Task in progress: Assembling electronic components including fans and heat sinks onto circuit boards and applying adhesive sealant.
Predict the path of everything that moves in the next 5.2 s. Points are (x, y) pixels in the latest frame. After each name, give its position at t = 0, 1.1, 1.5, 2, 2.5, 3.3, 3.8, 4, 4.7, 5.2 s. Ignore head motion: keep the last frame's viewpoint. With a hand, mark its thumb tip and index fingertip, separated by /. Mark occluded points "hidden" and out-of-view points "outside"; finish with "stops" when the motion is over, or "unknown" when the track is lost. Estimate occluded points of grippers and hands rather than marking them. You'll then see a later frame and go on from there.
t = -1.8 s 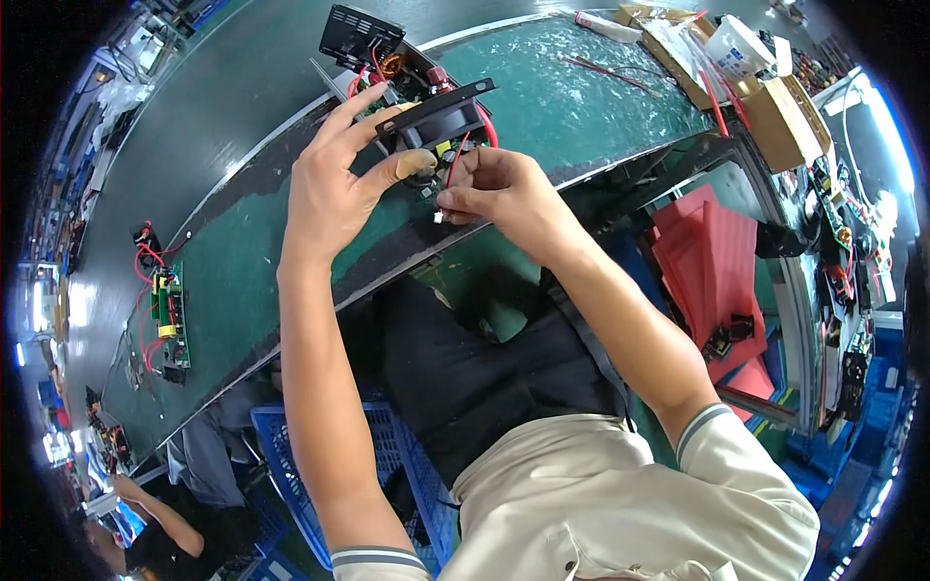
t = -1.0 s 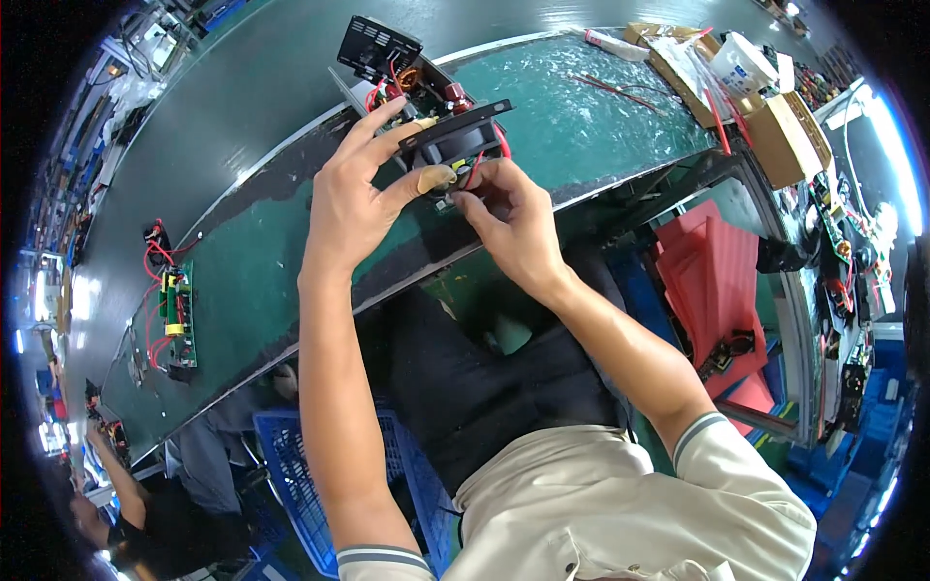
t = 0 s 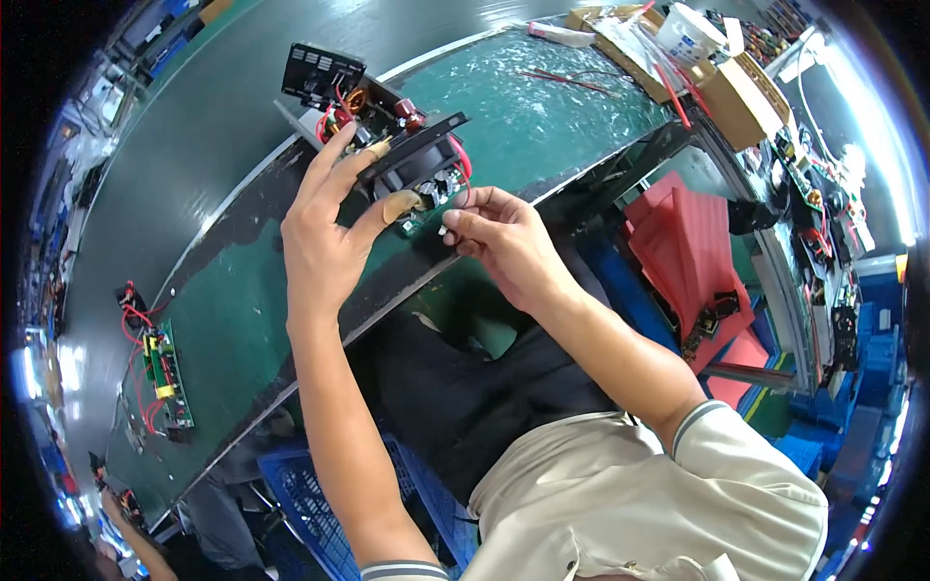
black inverter chassis with fan panel: (381, 134) (377, 135) (380, 138) (381, 142) (383, 148) (384, 153) (384, 152) (382, 155) (383, 156) (391, 148)
right hand: (450, 213)/(454, 208) (417, 226)/(424, 210) (424, 219)/(429, 208) (423, 218)/(428, 204) (423, 220)/(426, 203) (422, 219)/(424, 205) (423, 216)/(425, 204) (419, 219)/(421, 206) (418, 222)/(416, 206) (424, 221)/(426, 215)

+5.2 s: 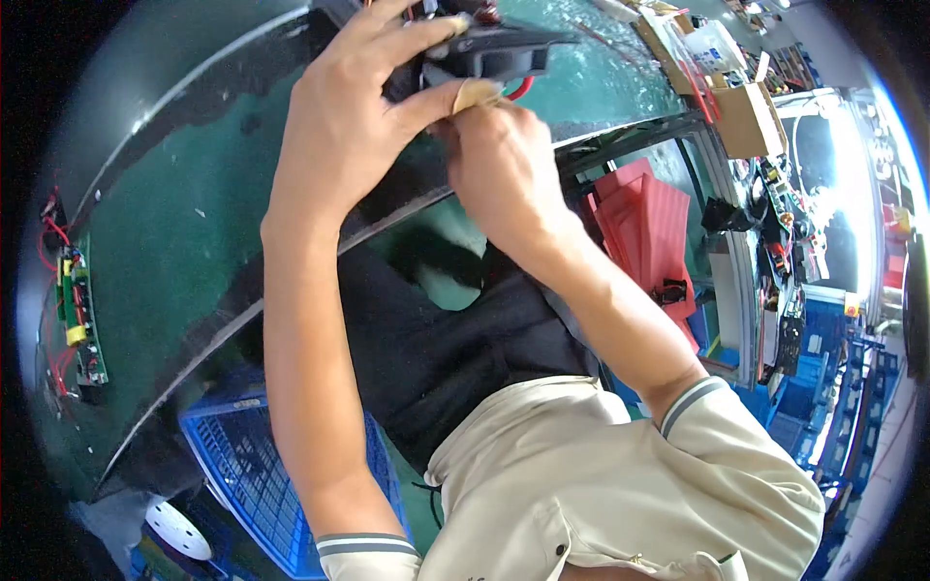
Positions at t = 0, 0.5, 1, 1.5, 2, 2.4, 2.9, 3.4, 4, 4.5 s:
black inverter chassis with fan panel: (453, 32) (438, 24) (437, 25) (432, 23) (447, 10) (448, 5) (458, 0) (458, 4) (462, 1) (447, 5)
white sealant tube: (613, 7) (613, 7) (613, 7) (613, 7) (613, 7) (584, 6) (623, 10) (560, 77) (564, 81) (583, 92)
left hand: (473, 85)/(458, 20) (464, 94)/(448, 34) (452, 106)/(433, 37) (436, 103)/(424, 34) (476, 75)/(437, 25) (478, 77)/(433, 25) (484, 75)/(450, 16) (479, 72)/(441, 17) (478, 76)/(454, 13) (453, 88)/(447, 12)
right hand: (448, 129)/(450, 123) (465, 174)/(459, 128) (437, 192)/(430, 139) (427, 198)/(412, 145) (607, 61)/(596, 41) (597, 14)/(596, 9) (635, 44)/(633, 38) (593, 88)/(589, 83) (590, 90)/(610, 65) (622, 88)/(597, 75)

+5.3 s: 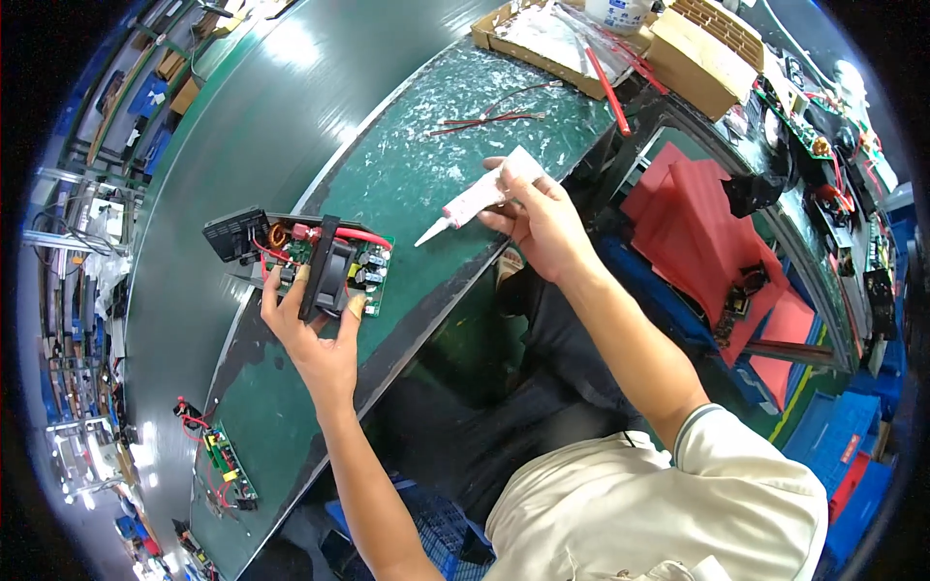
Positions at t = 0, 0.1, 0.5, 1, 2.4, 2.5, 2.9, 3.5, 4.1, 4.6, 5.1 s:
black inverter chassis with fan panel: (305, 259) (305, 255) (303, 257) (305, 258) (307, 259) (307, 259) (306, 252) (309, 253) (301, 257) (277, 263) (299, 262)
white sealant tube: (482, 195) (481, 193) (484, 199) (445, 256) (426, 270) (425, 271) (421, 268) (498, 73) (492, 89) stops
right hand: (509, 169)/(487, 166) (509, 170)/(487, 165) (512, 169)/(482, 176) (450, 234)/(434, 236) (429, 253)/(418, 257) (428, 253)/(418, 258) (428, 248)/(417, 253) (492, 65)/(491, 70) (505, 83)/(527, 56) (394, 298)/(320, 290) (398, 299)/(346, 296)

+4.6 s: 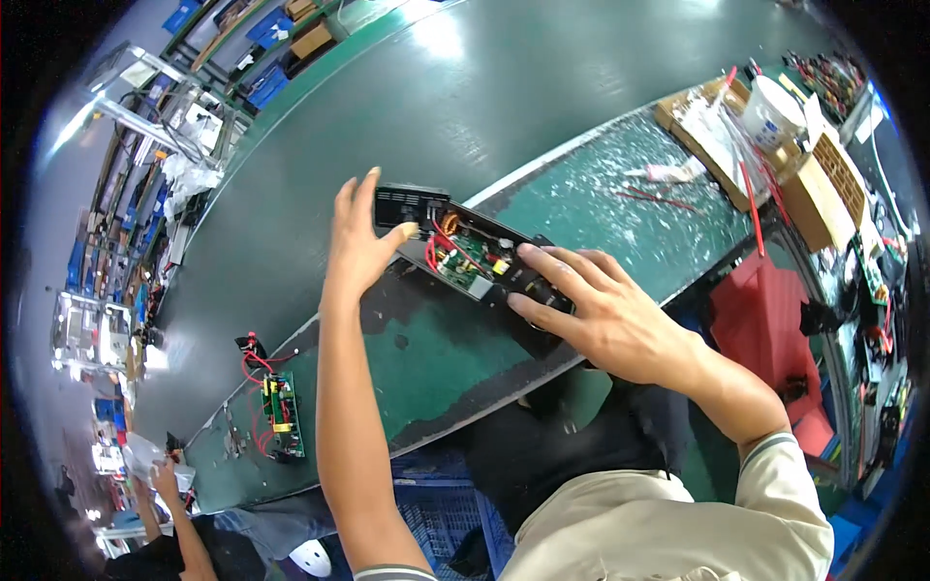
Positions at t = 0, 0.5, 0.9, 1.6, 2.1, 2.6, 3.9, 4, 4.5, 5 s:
black inverter chassis with fan panel: (477, 257) (495, 262) (417, 191) hidden hidden hidden hidden hidden hidden hidden
left hand: (405, 223)/(363, 173) (439, 253)/(392, 235) (391, 214)/(384, 209) (372, 225)/(347, 212) (381, 234)/(379, 222) (465, 338)/(457, 310) (719, 377)/(710, 355) (728, 366)/(719, 343) (770, 358)/(762, 337) (757, 369)/(749, 348)
right hand: (576, 327)/(521, 300) (580, 330)/(538, 312) (541, 179)/(496, 163) (778, 374)/(790, 349) (811, 381)/(815, 369) unknown

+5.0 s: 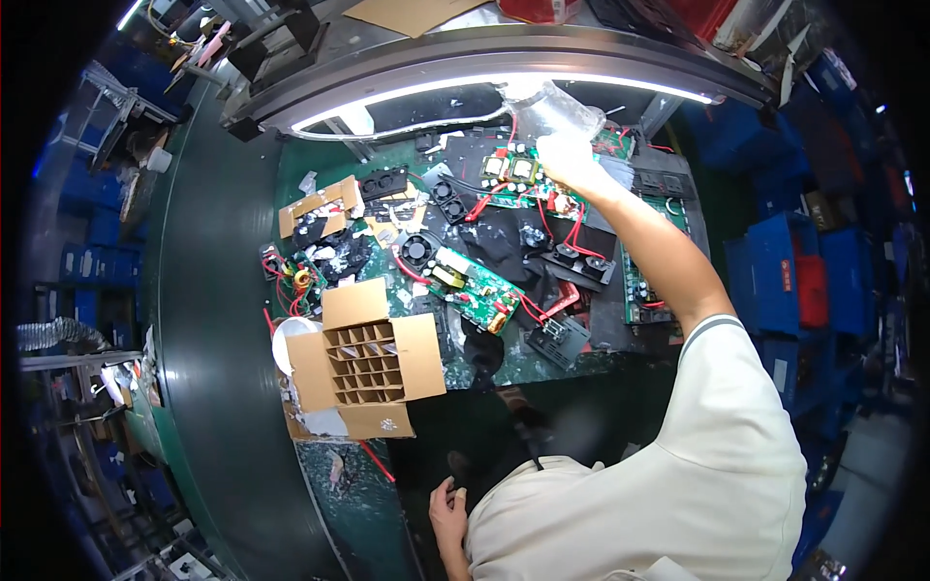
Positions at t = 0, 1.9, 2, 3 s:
green circuit board with two yellow transformers and wired fan panel: (529, 173) (383, 576) (380, 577) (381, 558)
left hand: (462, 492)/(451, 480) (394, 568)/(379, 565) (392, 571)/(379, 567) (393, 579)/(391, 570)
right hand: (538, 139)/(540, 137) (400, 553)/(369, 547) (398, 556)/(358, 547) (388, 556)/(374, 532)

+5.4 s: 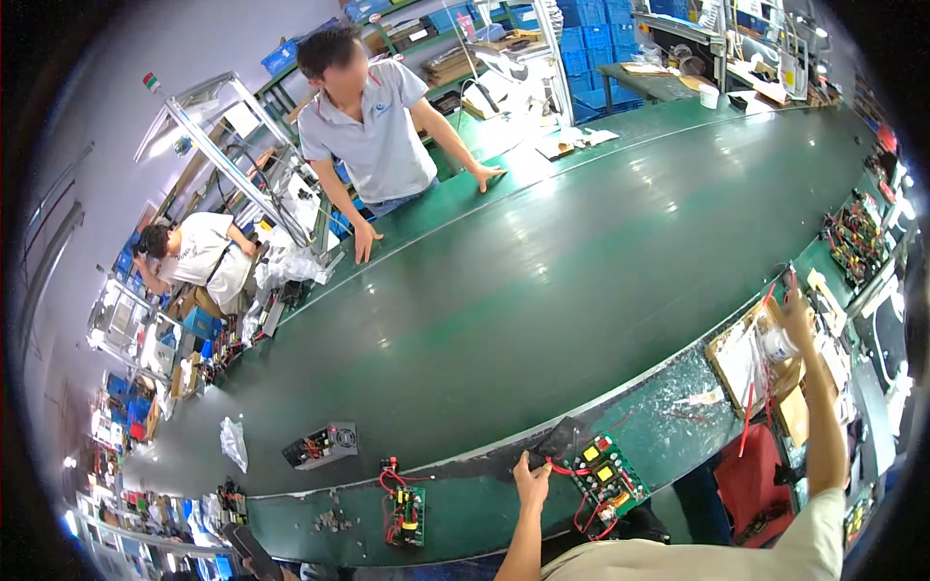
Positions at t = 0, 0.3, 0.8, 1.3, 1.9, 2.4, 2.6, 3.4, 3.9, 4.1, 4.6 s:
left hand: (555, 462)/(530, 450) (551, 460)/(533, 445) (541, 464)/(531, 450) (549, 465)/(538, 452) (561, 449)/(545, 435) (557, 438)/(541, 425) (549, 442)/(531, 429) (478, 513)/(464, 503) (362, 571)/(345, 570) (415, 550)/(397, 546) (557, 505)/(530, 487)
right hand: (783, 312)/(793, 284) (705, 404)/(717, 372) (835, 348)/(848, 340) (706, 418)/(705, 402) (647, 467)/(647, 453) (651, 454)/(648, 449) (645, 454)/(643, 449) (662, 436)/(658, 433) (655, 447)/(654, 443) (646, 456)/(645, 448) (652, 452)/(659, 427)

